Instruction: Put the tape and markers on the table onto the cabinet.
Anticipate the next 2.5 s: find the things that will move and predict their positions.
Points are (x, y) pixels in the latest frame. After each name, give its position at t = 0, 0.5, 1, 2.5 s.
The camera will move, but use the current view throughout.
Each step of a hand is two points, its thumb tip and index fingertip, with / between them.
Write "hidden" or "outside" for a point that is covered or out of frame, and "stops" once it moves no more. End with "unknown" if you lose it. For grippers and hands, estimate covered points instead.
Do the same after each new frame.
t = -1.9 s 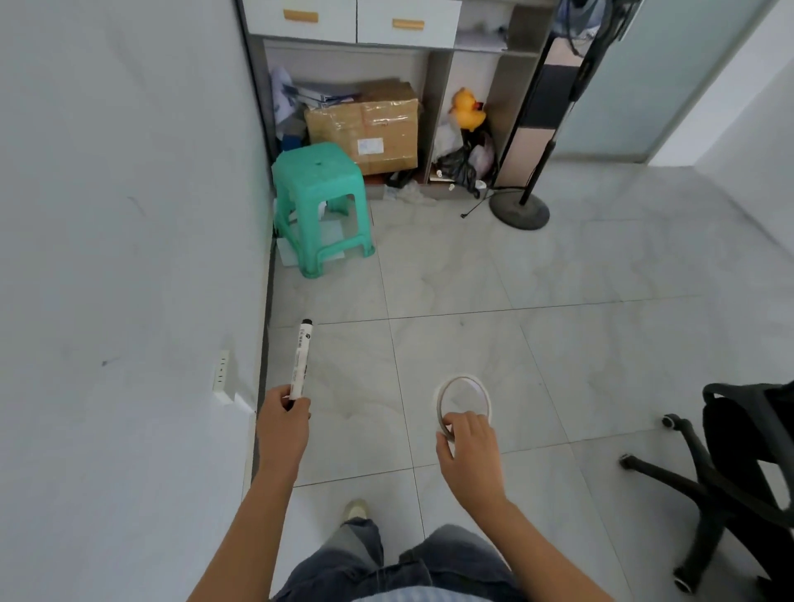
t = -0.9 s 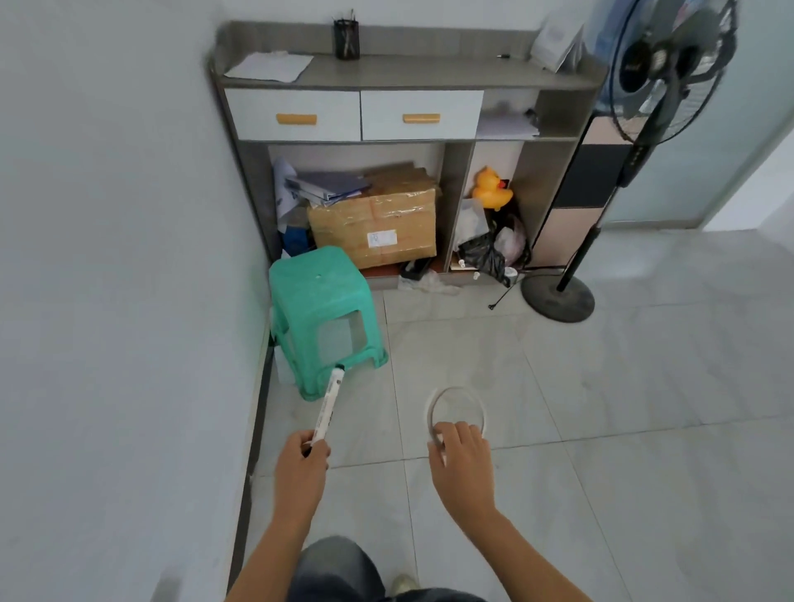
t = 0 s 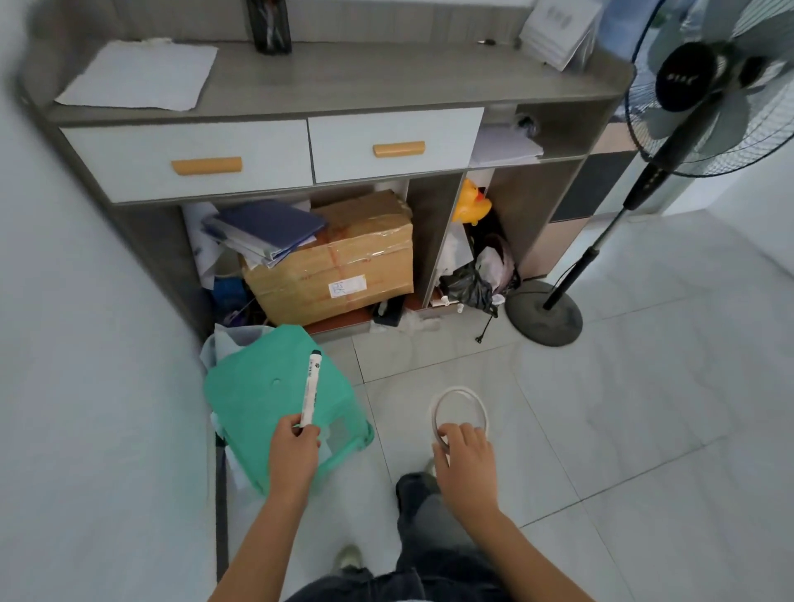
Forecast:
white marker with black cap: (310, 391) (311, 238) (262, 83) (234, 69)
white tape roll: (460, 418) (465, 231) (376, 76) (282, 61)
left hand: (313, 427)/(312, 419) (322, 261)/(315, 261) (268, 102)/(263, 103) (246, 85)/(229, 82)
right hand: (433, 462)/(437, 444) (449, 262)/(451, 250) (375, 100)/(373, 101) (307, 69)/(304, 67)

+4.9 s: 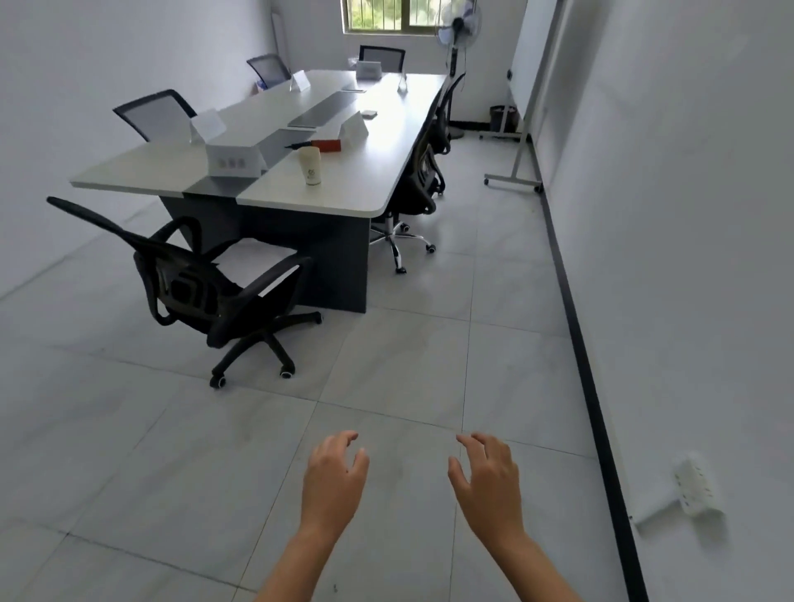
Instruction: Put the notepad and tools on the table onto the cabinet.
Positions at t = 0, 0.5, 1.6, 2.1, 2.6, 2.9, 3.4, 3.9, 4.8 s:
left hand: (359, 445)/(356, 427) (410, 338)/(406, 333) (515, 217)/(512, 219) (493, 184)/(489, 187) (492, 148)/(489, 151) (488, 128)/(485, 129) (424, 96)/(418, 97) (401, 116)/(393, 119) (401, 129)/(385, 128)
right hand: (452, 461)/(454, 454) (482, 345)/(482, 346) (562, 212)/(561, 217) (538, 183)/(536, 183) (533, 153)/(532, 153) (519, 133)/(517, 133) (464, 94)/(460, 92) (420, 82)/(416, 81) (377, 112)/(363, 105)

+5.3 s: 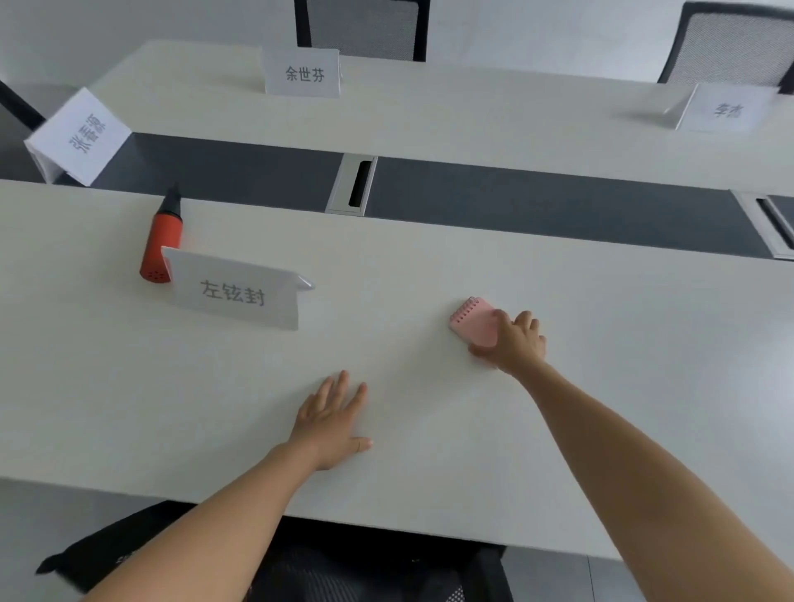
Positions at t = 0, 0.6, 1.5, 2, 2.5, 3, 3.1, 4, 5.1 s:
red hand pump with black nozzle: (163, 238) (163, 238) (164, 233) (164, 270) (37, 362) outside outside outside outside
pink spiral notepad: (480, 324) (353, 365) (312, 388) (310, 385) (232, 388) outside outside outside outside
left hand: (368, 435)/(363, 378) (176, 359)/(192, 363) (161, 252)/(166, 239) (144, 296)/(142, 253) (24, 417)/outside outside outside outside outside
right hand: (469, 348)/(496, 316) (325, 395)/(366, 354) (271, 408)/(327, 383) (273, 401)/(329, 376) (200, 424)/(238, 363) outside outside outside outside

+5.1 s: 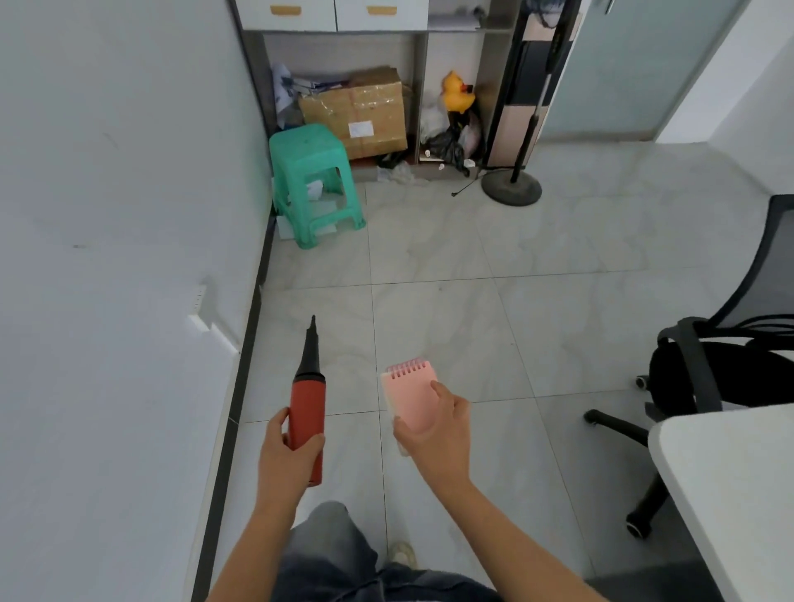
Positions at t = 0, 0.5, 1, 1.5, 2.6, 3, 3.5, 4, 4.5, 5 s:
red hand pump with black nozzle: (308, 402) (282, 214) (320, 162) (348, 103) (350, 5) outside outside outside stops
pink spiral notepad: (413, 397) (383, 216) (388, 158) (402, 90) (399, 27) outside outside outside outside outside
left hand: (323, 428)/(291, 402) (294, 233)/(272, 222) (328, 176)/(312, 169) (356, 114)/(339, 112) (354, 19)/(342, 12) outside outside outside outside outside
right hand: (394, 417)/(434, 378) (374, 239)/(407, 220) (379, 181)/(408, 170) (393, 111)/(414, 102) (393, 46)/(411, 41) outside outside outside outside outside

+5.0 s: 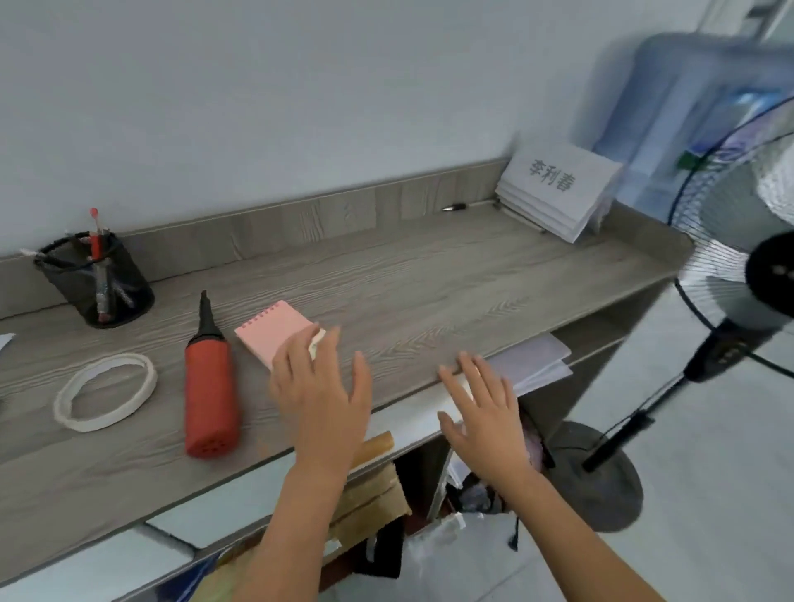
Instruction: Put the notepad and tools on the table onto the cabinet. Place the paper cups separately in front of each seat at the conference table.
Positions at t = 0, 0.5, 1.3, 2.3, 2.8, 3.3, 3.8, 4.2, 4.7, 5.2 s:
left hand: (354, 351)/(337, 332) (647, 532)/(635, 523) outside unknown
right hand: (438, 407)/(442, 374) outside unknown

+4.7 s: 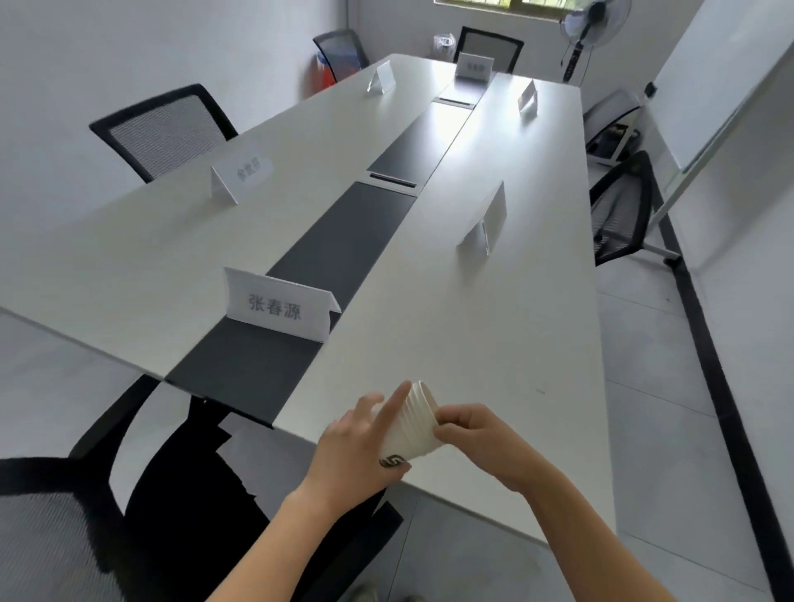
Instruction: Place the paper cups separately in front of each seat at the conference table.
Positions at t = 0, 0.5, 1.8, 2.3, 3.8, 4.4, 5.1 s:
stack of white paper cups: (407, 425) (323, 428) (243, 445) (410, 405) outside outside outside
left hand: (406, 471)/(406, 380) (333, 453)/(307, 391) (267, 459)/(198, 405) (417, 437)/(411, 362) outside outside outside
right hand: (431, 431)/(431, 442) (343, 427)/(346, 434) (336, 380)/(349, 349) (429, 399)/(432, 419) outside outside outside

